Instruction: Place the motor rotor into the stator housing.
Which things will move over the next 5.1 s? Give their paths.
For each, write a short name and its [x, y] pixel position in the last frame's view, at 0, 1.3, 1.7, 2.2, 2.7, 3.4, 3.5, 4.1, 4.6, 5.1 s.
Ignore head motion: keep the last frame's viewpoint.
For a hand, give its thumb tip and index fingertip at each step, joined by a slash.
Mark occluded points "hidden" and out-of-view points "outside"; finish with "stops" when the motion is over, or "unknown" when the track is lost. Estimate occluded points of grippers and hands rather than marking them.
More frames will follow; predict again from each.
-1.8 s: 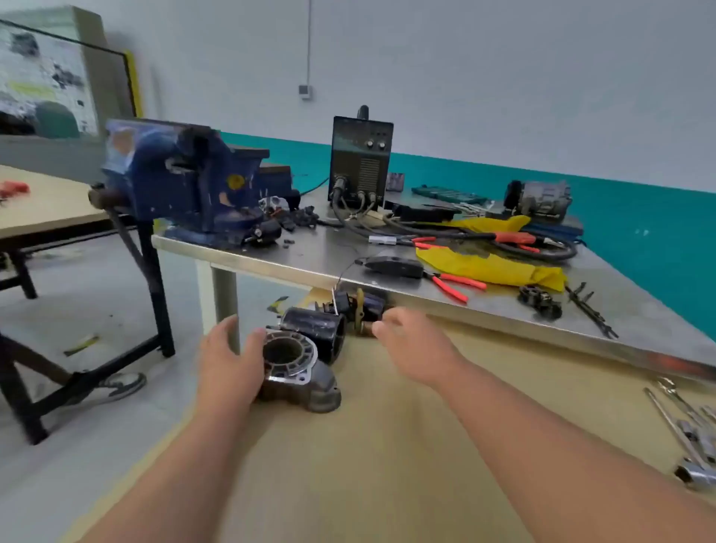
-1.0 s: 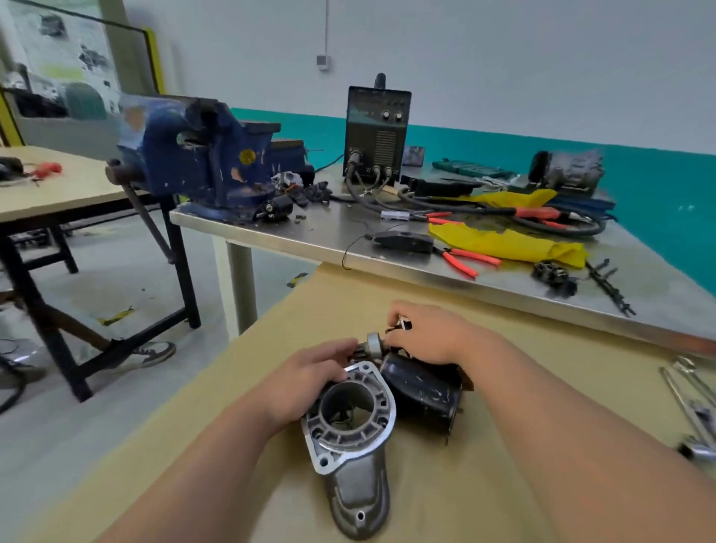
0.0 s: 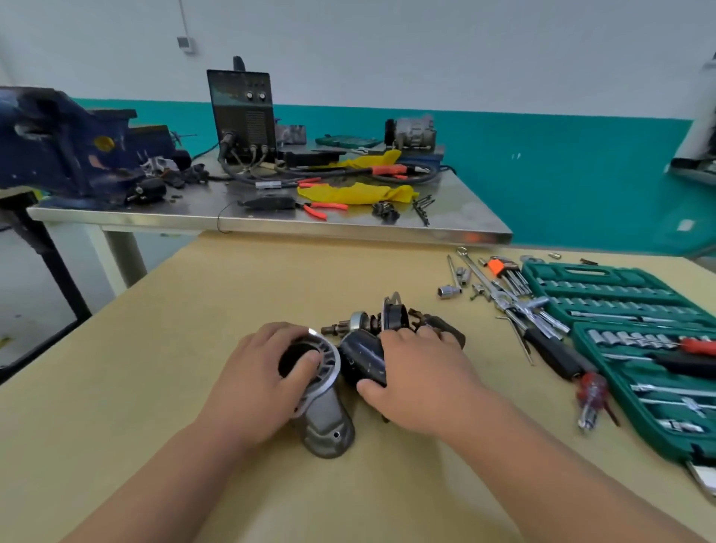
silver cast aluminum housing: [318, 392] [291, 336] stops
black cylindrical motor body: [364, 358] [387, 354] stops
pinion shaft assembly with silver plate: [371, 321] [411, 265] [428, 294] [449, 338] [463, 326] [488, 319] [492, 322] [434, 325] [341, 324] [351, 330]
black cylindrical solenoid: [441, 328] [448, 316] [457, 300] [468, 281] [468, 281] [468, 281] [468, 281] [468, 281] [459, 282] [475, 264]
left hand: [314, 347]/[312, 327] [170, 344]/[160, 352] [166, 352]/[172, 362] [256, 351]/[255, 362] outside/[496, 524] [503, 465]/[498, 457] [438, 399]/[437, 408] [446, 353]/[423, 290] [304, 274]/[349, 288] [323, 284]/[365, 302]
right hand: [357, 378]/[383, 345] [435, 253]/[426, 256] [434, 294]/[419, 287] [454, 341]/[441, 317] [464, 317]/[453, 307] [490, 312]/[478, 298] [490, 316]/[483, 306] [465, 312]/[460, 280] [462, 271]/[469, 249] [467, 247]/[471, 252]

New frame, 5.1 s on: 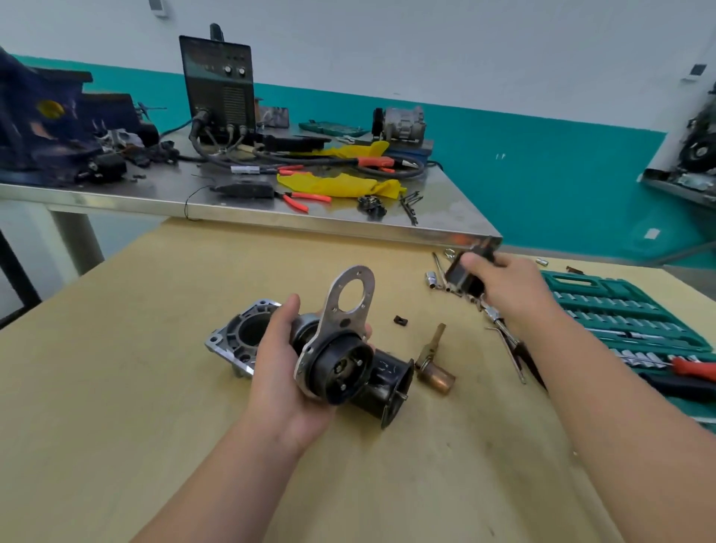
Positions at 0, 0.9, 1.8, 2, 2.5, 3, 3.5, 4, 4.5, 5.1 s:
pinion shaft assembly with silver plate: [332, 349] [403, 411] [417, 436] [425, 446] [440, 462] [440, 466] stops
black cylindrical solenoid: [469, 272] [458, 409] [481, 393] [466, 388] [469, 386] [472, 386] [471, 392] [472, 388] [467, 391] [467, 395]
left hand: [302, 295]/[351, 316] [420, 402]/[398, 370] [445, 487]/[425, 384] [463, 500]/[430, 388] [489, 532]/[442, 404] [488, 539]/[442, 408] [488, 534]/[440, 412] [483, 532]/[439, 414] [489, 537]/[441, 413] [491, 541]/[440, 416]
right hand: [462, 254]/[465, 259] [452, 382]/[431, 392] [484, 352]/[460, 371] [469, 346]/[444, 365] [483, 357]/[453, 338] [478, 355]/[463, 357] [491, 369]/[449, 365] [505, 370]/[458, 363] [484, 392]/[454, 362] [488, 397]/[454, 364]

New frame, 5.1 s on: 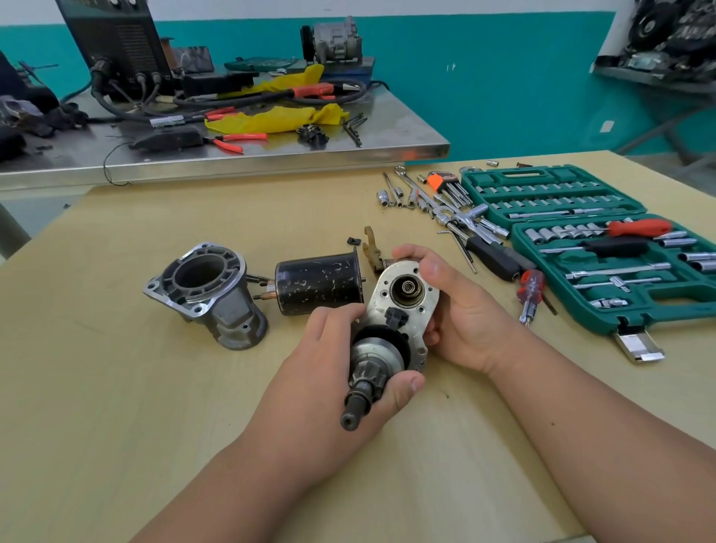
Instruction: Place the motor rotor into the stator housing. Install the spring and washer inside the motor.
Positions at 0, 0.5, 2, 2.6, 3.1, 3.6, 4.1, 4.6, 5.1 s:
pinion shaft assembly with silver plate: [381, 345] [385, 344] [388, 326] [385, 327] [380, 328] [384, 331] [377, 333] stops
small silver screw: hidden hidden [179, 278] [174, 284] [229, 210] [390, 273] [388, 277] [387, 271] [390, 269]
left hand: [427, 388]/[381, 304] [429, 400]/[377, 289] [183, 231]/[194, 227] [169, 285]/[181, 281] [233, 215]/[234, 226] [392, 275]/[385, 287] [389, 280]/[383, 285] [390, 270]/[377, 285] [393, 268]/[378, 280]
right hand: [416, 271]/[393, 258] [412, 269]/[397, 262] [410, 261]/[391, 259] [411, 259]/[392, 262] [404, 259]/[393, 259] stops

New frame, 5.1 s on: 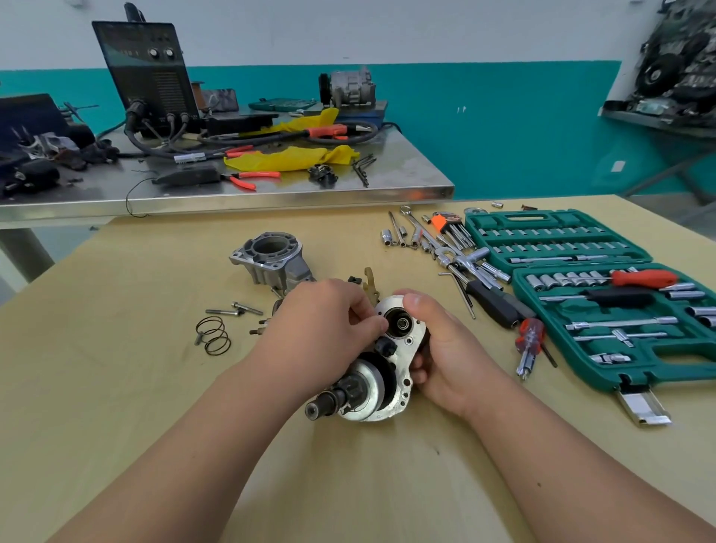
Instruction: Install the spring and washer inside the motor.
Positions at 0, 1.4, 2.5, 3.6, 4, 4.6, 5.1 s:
pinion shaft assembly with silver plate: [371, 380] [370, 378] [370, 377] [367, 382] [371, 395] [361, 410] [360, 409]
small silver screw: [381, 318] [382, 321] [377, 322] [379, 326] [380, 337] [371, 346] [374, 344]
left hand: [386, 315]/[371, 327] [386, 318]/[368, 330] [372, 320]/[383, 321] [380, 326]/[373, 328] [380, 341]/[371, 344] [373, 344]/[361, 342] [366, 343]/[372, 335]
right hand: [397, 302]/[386, 303] [398, 302]/[387, 303] [394, 300]/[388, 302] [401, 306]/[384, 302] [405, 320]/[386, 300] [393, 348]/[379, 303] [393, 346]/[383, 303]

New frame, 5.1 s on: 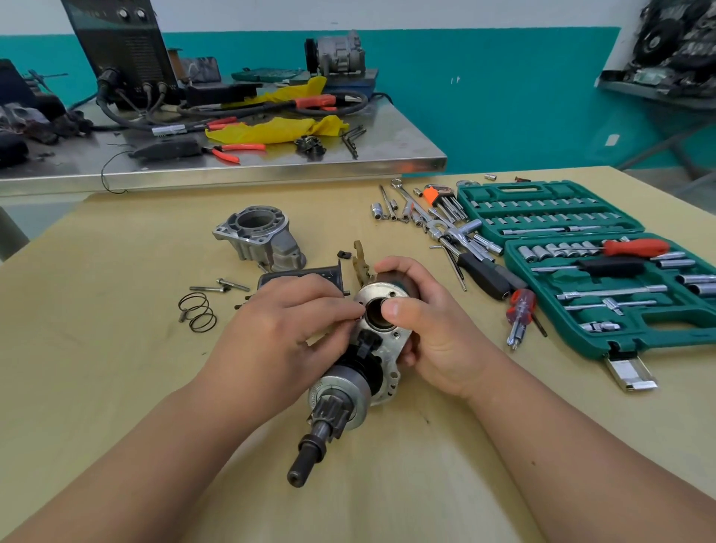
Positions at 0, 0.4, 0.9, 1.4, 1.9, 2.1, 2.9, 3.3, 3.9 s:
pinion shaft assembly with silver plate: [349, 381] [346, 384] [348, 382] [346, 372] [349, 371] [348, 371] [351, 367] [347, 368] [348, 361]
left hand: [354, 314]/[360, 307] [361, 315]/[342, 327] [361, 316]/[349, 320] [355, 314]/[353, 312] [355, 311]/[350, 311] [351, 316]/[350, 311] [200, 283]/[208, 286] [240, 281]/[228, 282] [227, 260]/[228, 265]

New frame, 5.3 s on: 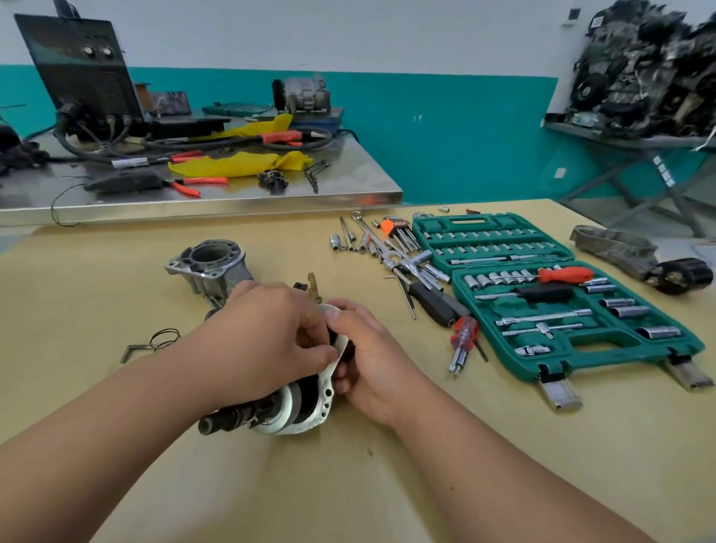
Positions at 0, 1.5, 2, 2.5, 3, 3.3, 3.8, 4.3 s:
pinion shaft assembly with silver plate: [289, 403] [328, 353] [315, 362] [314, 410] [315, 411] [319, 411] [317, 407] [315, 405]
left hand: [341, 346]/[325, 355] [327, 322]/[313, 351] [327, 323]/[315, 345] [327, 322]/[314, 340] [329, 327]/[316, 347] [323, 326]/[314, 342] [331, 326]/[332, 337] [335, 318]/[324, 333]

